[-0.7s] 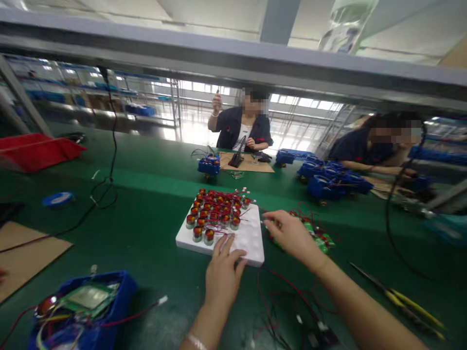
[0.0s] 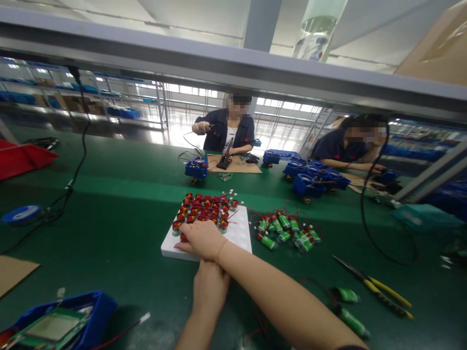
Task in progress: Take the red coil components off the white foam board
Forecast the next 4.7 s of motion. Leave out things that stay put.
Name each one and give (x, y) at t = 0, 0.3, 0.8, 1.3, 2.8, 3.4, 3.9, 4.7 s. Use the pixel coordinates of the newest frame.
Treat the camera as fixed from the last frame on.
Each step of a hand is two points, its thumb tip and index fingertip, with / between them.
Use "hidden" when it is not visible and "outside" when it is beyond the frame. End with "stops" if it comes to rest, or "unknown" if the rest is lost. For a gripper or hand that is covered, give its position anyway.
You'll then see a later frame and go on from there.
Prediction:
bunch of red and green coil components: (186, 236) (189, 194) (278, 228) hidden hidden hidden hidden hidden
bunch of red and green coil components: (218, 225) (218, 225) (218, 225) (214, 221) (313, 227) hidden hidden hidden
bunch of red and green coil components: hidden hidden hidden hidden (220, 216) (220, 216) (216, 213) (279, 212)
left hand: (224, 264)/(224, 258) (230, 262)/(234, 257) (230, 261)/(235, 257) (230, 262)/(236, 255) (230, 261)/(235, 257) stops
right hand: (175, 249)/(185, 234) (182, 188)/(197, 183) (272, 221)/(280, 220) (207, 227)/(212, 217) (312, 212)/(314, 216) (229, 216)/(228, 212) (211, 216)/(216, 210) (274, 211)/(274, 207)

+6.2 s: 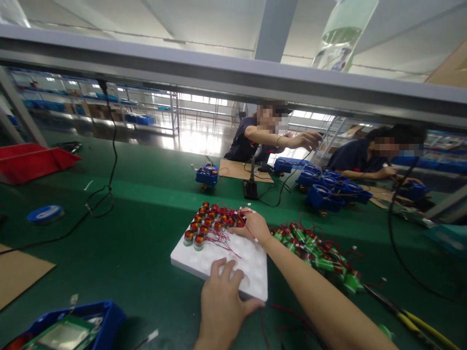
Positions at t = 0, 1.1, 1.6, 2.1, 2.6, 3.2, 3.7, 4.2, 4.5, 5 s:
white foam board: (222, 252) (211, 251) stops
bunch of red and green coil components: (240, 222) (233, 217) (237, 222) (237, 222) (235, 209) (334, 204) (304, 242) (437, 275) (325, 241) hidden
left hand: (259, 301)/(244, 276) (244, 280)/(249, 269) stops
right hand: (230, 229)/(238, 217) (226, 213)/(231, 217) (236, 243)/(228, 219) (231, 235)/(230, 220) (228, 219)/(230, 206) (321, 212)/(325, 206) (303, 241)/(304, 242) (405, 244)/(403, 256) (318, 229)/(331, 241) (225, 202)/(226, 200)

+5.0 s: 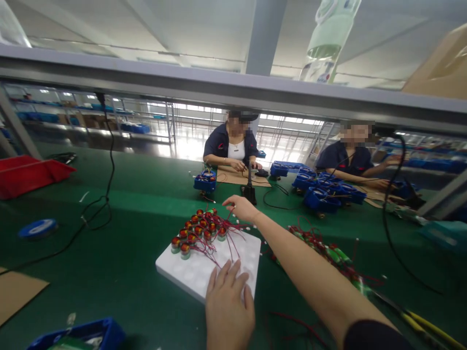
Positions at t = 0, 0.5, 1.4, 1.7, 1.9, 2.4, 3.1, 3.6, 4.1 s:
bunch of red and green coil components: (212, 214) (214, 215) (326, 234) hidden hidden hidden hidden hidden hidden
bunch of red and green coil components: (221, 233) (221, 233) (221, 233) (221, 233) (221, 233) (221, 233) (221, 233) (224, 231) (266, 229)
right hand: (224, 208)/(225, 206) (212, 219)/(212, 217) (315, 224)/(315, 223) (242, 215)/(235, 210) (234, 215)/(236, 214) (224, 230)/(222, 224) (228, 223)/(231, 224) (217, 227)/(221, 229) (263, 236)/(259, 224)

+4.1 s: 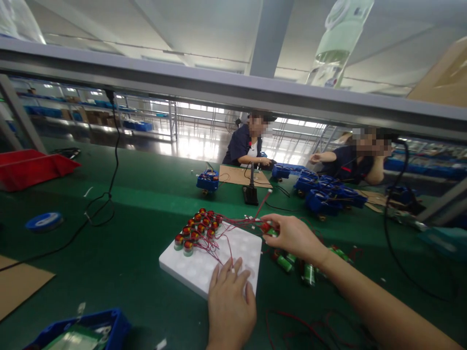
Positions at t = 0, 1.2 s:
bunch of red and green coil components: (269, 229) (342, 252)
right hand: (266, 236)/(262, 224) (334, 237)/(341, 242)

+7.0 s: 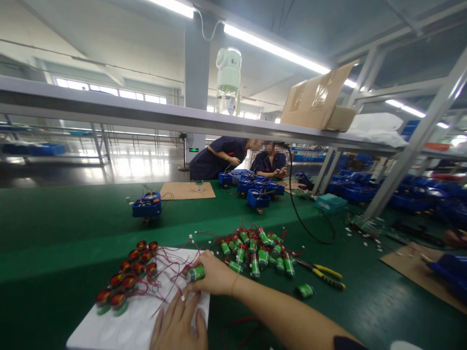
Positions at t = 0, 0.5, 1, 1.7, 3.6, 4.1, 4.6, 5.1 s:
bunch of red and green coil components: (194, 272) (208, 264) (220, 215) (278, 225) hidden hidden hidden hidden
bunch of red and green coil components: (147, 248) (147, 248) (147, 248) (147, 248) hidden (204, 200) (272, 222) hidden
right hand: (189, 294)/(192, 270) (203, 280)/(204, 269) (210, 223)/(213, 219) (273, 220)/(275, 223) unknown

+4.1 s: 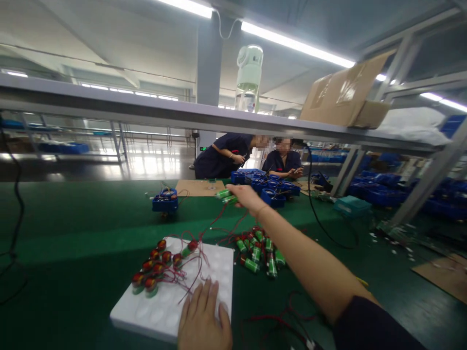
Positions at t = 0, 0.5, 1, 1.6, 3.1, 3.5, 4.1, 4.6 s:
bunch of red and green coil components: (227, 196) (291, 222) hidden hidden hidden hidden hidden hidden
bunch of red and green coil components: (171, 259) (171, 259) (171, 259) (164, 258) (165, 211) (266, 221) hidden hidden
left hand: (213, 304)/(215, 282) (215, 305)/(215, 283) (215, 304)/(216, 282) (213, 305)/(212, 286) (217, 301)/(216, 278) (215, 303)/(216, 279) (220, 299)/(216, 277) (226, 296)/(220, 273)
right hand: (222, 188)/(224, 190) (291, 215)/(292, 221) (228, 231)/(226, 225) (153, 264)/(158, 259) (166, 216)/(168, 207) (262, 216)/(266, 217) (140, 296)/(142, 258) (121, 297)/(136, 279)

